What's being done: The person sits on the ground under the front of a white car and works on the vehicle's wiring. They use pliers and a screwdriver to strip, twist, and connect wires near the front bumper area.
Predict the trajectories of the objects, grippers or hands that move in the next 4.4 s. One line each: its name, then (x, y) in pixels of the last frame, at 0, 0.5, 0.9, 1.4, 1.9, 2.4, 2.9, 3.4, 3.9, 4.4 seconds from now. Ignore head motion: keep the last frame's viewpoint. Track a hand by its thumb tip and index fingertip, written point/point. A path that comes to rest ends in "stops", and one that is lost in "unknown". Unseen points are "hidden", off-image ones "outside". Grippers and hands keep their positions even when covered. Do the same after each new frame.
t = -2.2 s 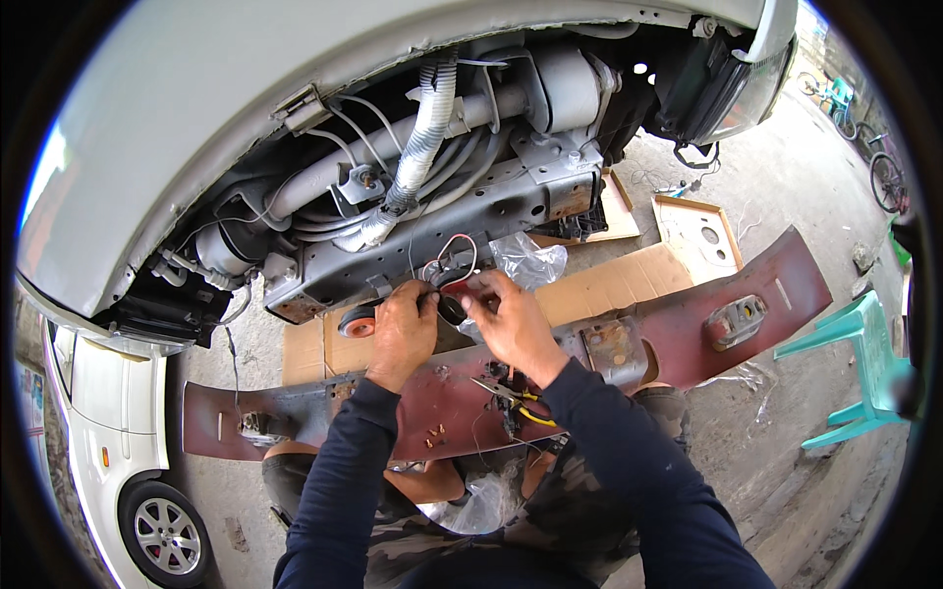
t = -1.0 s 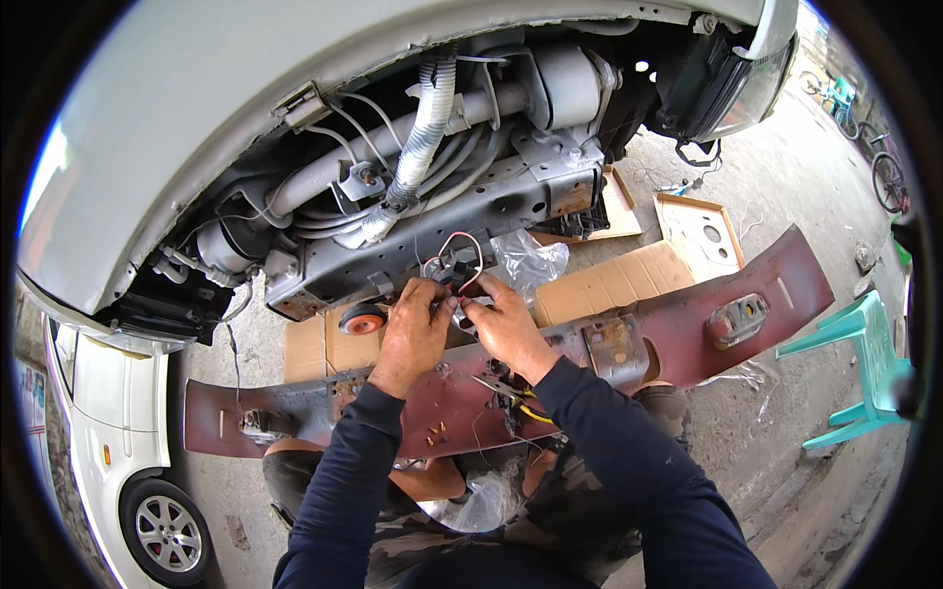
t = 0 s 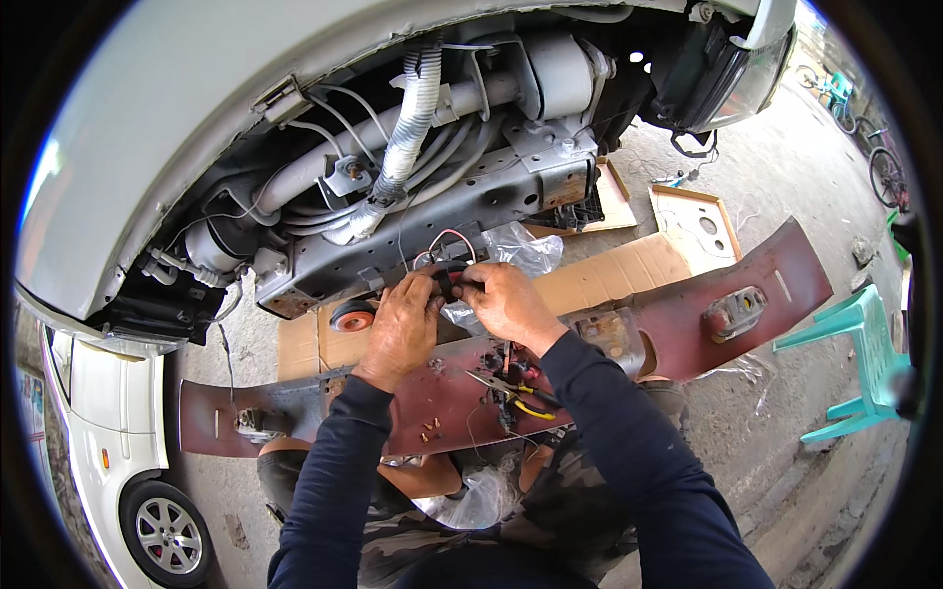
black electrical tape roll: (443, 286) (438, 305) (431, 283) (437, 298) (432, 282) (443, 301) (429, 277) (436, 285) (441, 277) (447, 285)
left hand: (435, 300)/(432, 285) (455, 326)/(436, 269) (435, 269)/(415, 264) (456, 314)/(432, 279) (430, 259)/(419, 268) (443, 322)/(434, 300) (442, 265)/(420, 258) (461, 301)/(429, 271) (466, 296)/(443, 259) (442, 311)/(429, 252)
right hand: (455, 287)/(463, 283) (460, 280)/(461, 275) (451, 284)/(452, 281) (454, 280)/(453, 276) (448, 286)/(449, 281) (452, 281)/(451, 275) (455, 279)/(451, 273) (460, 273)/(459, 268) stops

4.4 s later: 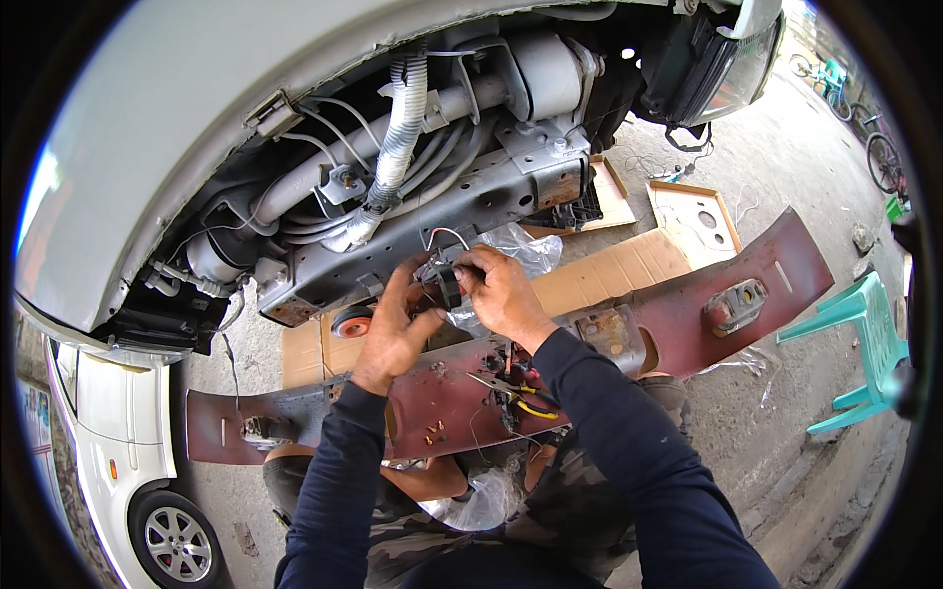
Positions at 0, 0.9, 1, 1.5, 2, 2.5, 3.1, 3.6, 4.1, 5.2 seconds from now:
black electrical tape roll: (445, 289) (445, 302) (445, 309) (448, 308) (443, 319) (468, 371) (491, 416) stops
red and white horn wires: (446, 243) (442, 245) (440, 246) (441, 249) (441, 249) (444, 248) (433, 254) (422, 275) (427, 269) (430, 264)
left hand: (440, 314)/(426, 257) (430, 298)/(428, 292) (435, 290)/(430, 292) (433, 289)/(427, 292) (433, 285)/(434, 293) (434, 292)/(423, 291) (401, 267)/(391, 271) (398, 286)/(389, 290) (392, 289)/(385, 289) (418, 322)/(409, 287)
right hand: (457, 273)/(458, 266) (453, 282)/(454, 276) (453, 285)/(452, 279) (436, 323)/(447, 298) (428, 354)/(439, 318) (489, 441)/(492, 417) (458, 381)/(460, 362) (427, 300)/(422, 253) (431, 276)/(432, 256) (449, 254)/(444, 242)

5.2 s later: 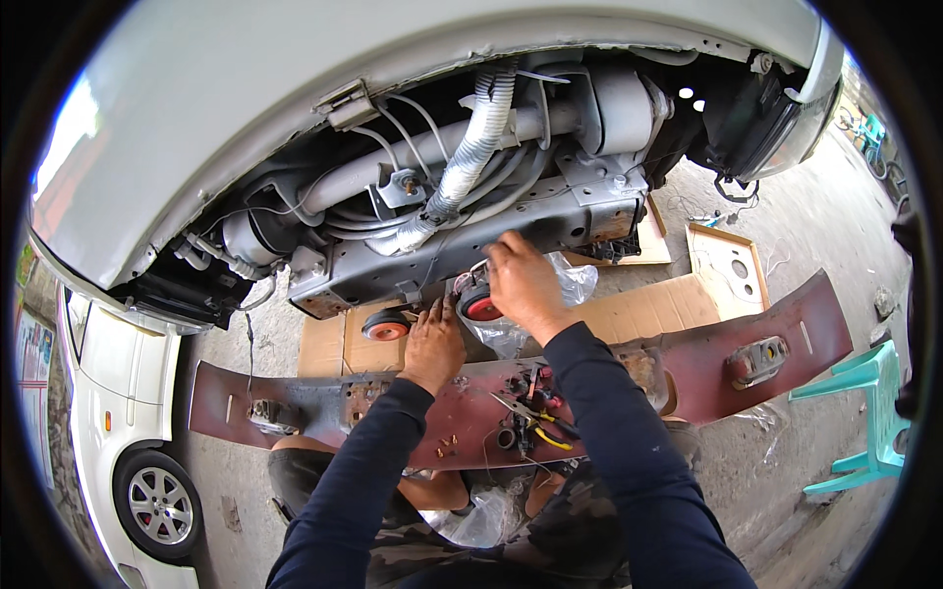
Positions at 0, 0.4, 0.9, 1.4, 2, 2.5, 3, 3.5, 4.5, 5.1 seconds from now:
left hand: (449, 330)/(445, 293) (462, 331)/(453, 298) (452, 333)/(446, 311) (460, 335)/(446, 310) (463, 347)/(436, 298) (407, 407)/(408, 369) (336, 387)/(333, 368) (356, 406)/(347, 393) (356, 399)/(352, 376) (365, 411)/(362, 385)
right hand: (493, 268)/(489, 256) (500, 254)/(501, 246) (502, 251)/(505, 244) (487, 263)/(489, 247) (475, 266)/(483, 223) (488, 270)/(494, 250) (548, 420)/(554, 398) (539, 428)/(546, 405) (549, 418)/(557, 394) (569, 432)/(577, 412)

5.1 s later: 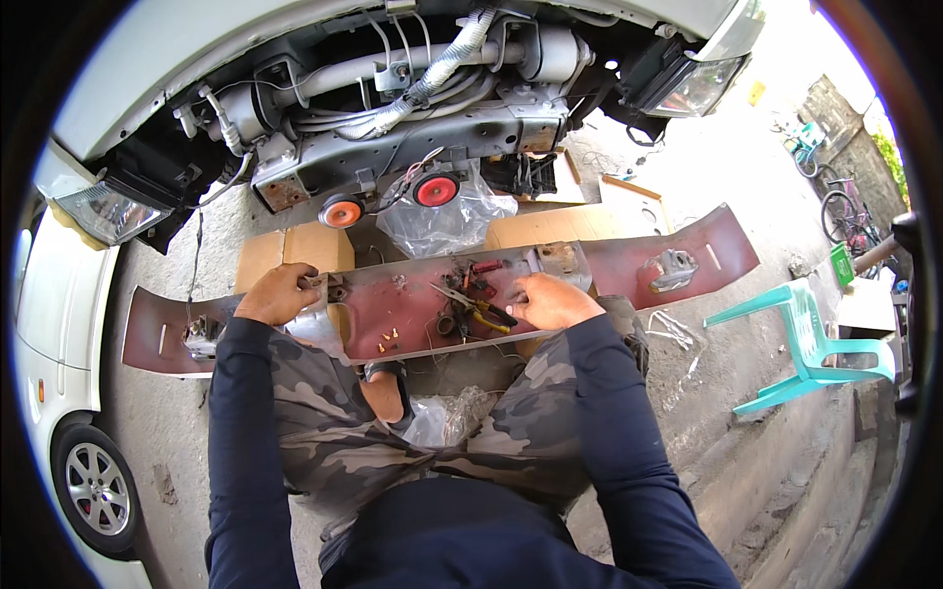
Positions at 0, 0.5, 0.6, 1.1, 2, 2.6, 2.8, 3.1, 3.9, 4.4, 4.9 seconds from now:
yellow-handled long-nose pliers: (479, 309) (461, 302) (460, 302) (516, 288) hidden hidden hidden (506, 300) stops
orange utility knife: hidden hidden hidden hidden (482, 238) (441, 267) (457, 231) (414, 183) (420, 272) (233, 188) (257, 202)
black test-light screwdriver with lead: hidden hidden hidden (460, 309) (478, 300) (472, 286) (494, 267) (471, 240) (410, 326) (317, 254) hidden
left hand: (315, 296)/(310, 277) (346, 294)/(344, 278) (336, 298)/(333, 282) (331, 293)/(328, 278) (355, 297)/(354, 270) (455, 271)/(457, 277) (475, 237)/(470, 257) (438, 186)/(457, 211) (439, 291)/(436, 288) (252, 177)/(275, 181) (440, 262)/(445, 251)
right hand: (510, 303)/(514, 289) (472, 315)/(471, 289) (473, 319)/(473, 291) (502, 301)/(520, 301) (461, 266)/(460, 275) (446, 298)/(449, 273) (478, 317)/(485, 290) (561, 365)/(562, 352) (535, 85)/(468, 120) (485, 338)/(488, 342) (418, 125)/(383, 187)

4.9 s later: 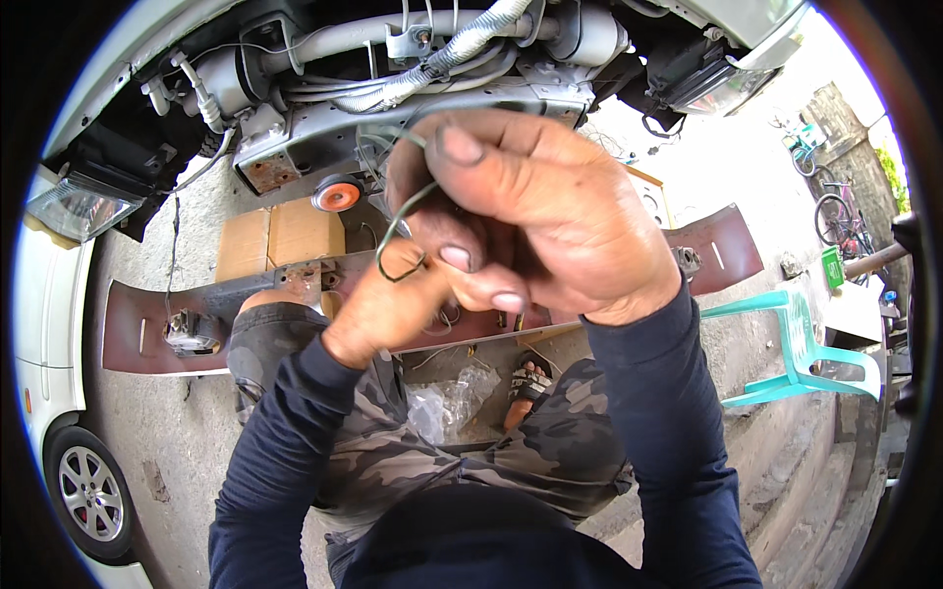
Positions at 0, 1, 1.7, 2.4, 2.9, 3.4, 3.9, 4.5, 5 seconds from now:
orange utility knife: (243, 196) (305, 226) (387, 237) (282, 202) (295, 198) (356, 211) hidden hidden (418, 290)
black test-light screwdriver with lead: hidden hidden (401, 313) (372, 283) (374, 288) (380, 294) stops
red-handled socket wrench: (494, 255) (508, 241) (493, 268) (322, 202) (361, 226) (409, 246) (426, 293) hidden hidden
thin loose wire: hidden hidden hidden (533, 321) (550, 314) (560, 310) (515, 331) (553, 256) (519, 248)
left hand: (469, 271)/(470, 255) (355, 202)/(355, 187) (432, 286)/(450, 234) (291, 228)/(337, 221) (323, 219)/(354, 207) (404, 230)/(400, 224) (432, 293)/(413, 290) (472, 296)/(448, 274) (504, 273)/(504, 278)
right hand: (496, 123)/(428, 198) (514, 260)/(522, 255) (545, 204)/(523, 250) (454, 398)/(454, 394) (427, 383)/(427, 378) (425, 393)/(424, 388) (471, 388)/(475, 379) (517, 275)/(516, 267) (498, 266)/(499, 263)

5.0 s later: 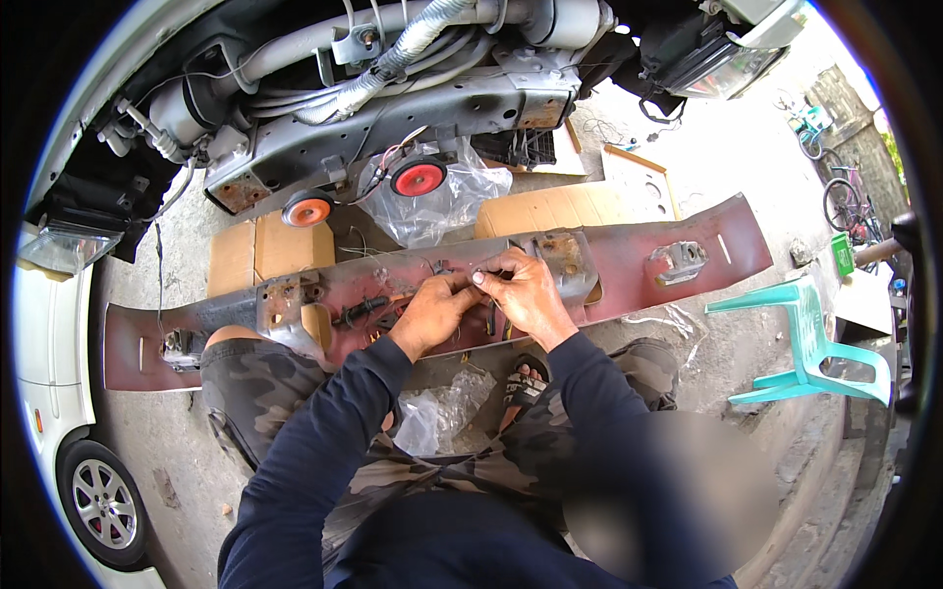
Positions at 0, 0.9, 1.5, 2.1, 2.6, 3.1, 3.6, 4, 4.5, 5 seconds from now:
yellow-handled long-nose pliers: (497, 314) (509, 283) (458, 270) (503, 249) (483, 253) (482, 255) (474, 266) (488, 265) (488, 283) (485, 297)
thin loose wire: (474, 274) (454, 307) (428, 292) (446, 292) (432, 288) (442, 299) (436, 287) (444, 283) (437, 303) (504, 224)
left hand: (484, 284)/(486, 287) (455, 270)/(464, 273) (444, 251)/(458, 251) (441, 241)/(447, 244) (431, 231)/(437, 235) (448, 244)/(453, 249) (467, 256)/(452, 261) (445, 248)/(437, 258) (433, 252)/(444, 261) (422, 281)/(409, 254)
right hand: (478, 276)/(480, 271) (512, 284)/(509, 289) (462, 317)/(463, 278) (495, 292)/(498, 273) (483, 283)/(498, 272) (488, 285)/(499, 270) (479, 303)/(473, 306) (489, 299)/(495, 294) (486, 299)/(500, 292) (499, 232)/(487, 241)

